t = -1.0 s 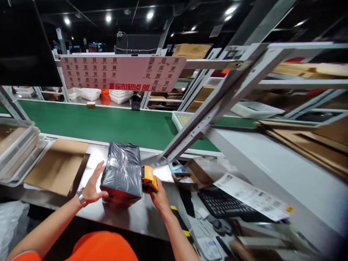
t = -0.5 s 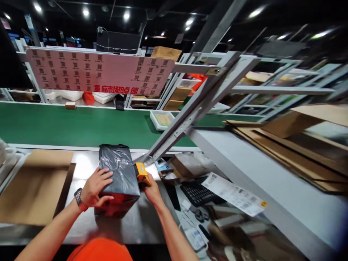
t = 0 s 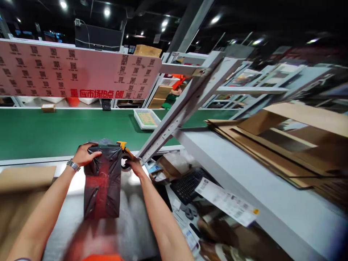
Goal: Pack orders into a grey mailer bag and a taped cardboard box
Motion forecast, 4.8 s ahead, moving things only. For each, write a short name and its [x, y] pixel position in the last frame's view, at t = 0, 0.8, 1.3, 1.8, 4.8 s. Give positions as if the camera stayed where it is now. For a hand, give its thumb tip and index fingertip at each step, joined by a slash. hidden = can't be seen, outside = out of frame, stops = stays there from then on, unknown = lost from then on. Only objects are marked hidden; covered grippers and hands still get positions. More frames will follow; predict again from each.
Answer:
grey mailer bag parcel: [103, 178] [91, 187] [91, 196] [94, 209] [108, 204]
yellow tape dispenser: [125, 156] [121, 226] [121, 250] [121, 208] [144, 182]
left hand: [101, 151]/[99, 145] [56, 180]/[54, 188] [52, 203]/[52, 211] [82, 256]/outside [119, 234]/[113, 213]
right hand: [127, 161]/[124, 152] [133, 238]/[126, 226] outside/[126, 240] [126, 227]/[122, 216] [228, 210]/[219, 205]

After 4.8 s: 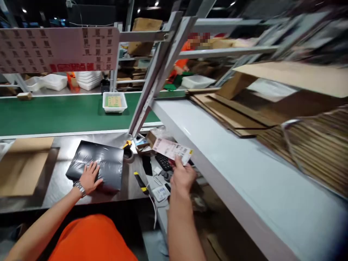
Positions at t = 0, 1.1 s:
white shipping label: [172, 150] [100, 180]
left hand: [101, 178]/[99, 167] [104, 189]/[100, 192]
right hand: [176, 153]/[176, 154] [99, 190]/[102, 187]

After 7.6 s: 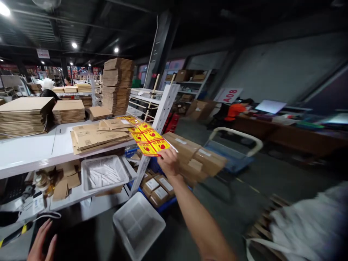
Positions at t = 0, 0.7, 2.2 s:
yellow fragile sticker sheet: [151, 139] [86, 242] outside
left hand: [55, 235]/[54, 223] [88, 228]/[85, 235] outside
right hand: [159, 152]/[155, 154] outside outside

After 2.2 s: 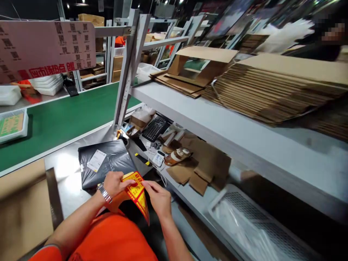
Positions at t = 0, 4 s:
yellow fragile sticker sheet: [136, 193] [234, 218]
left hand: [133, 179]/[120, 185] [115, 186]/[110, 181]

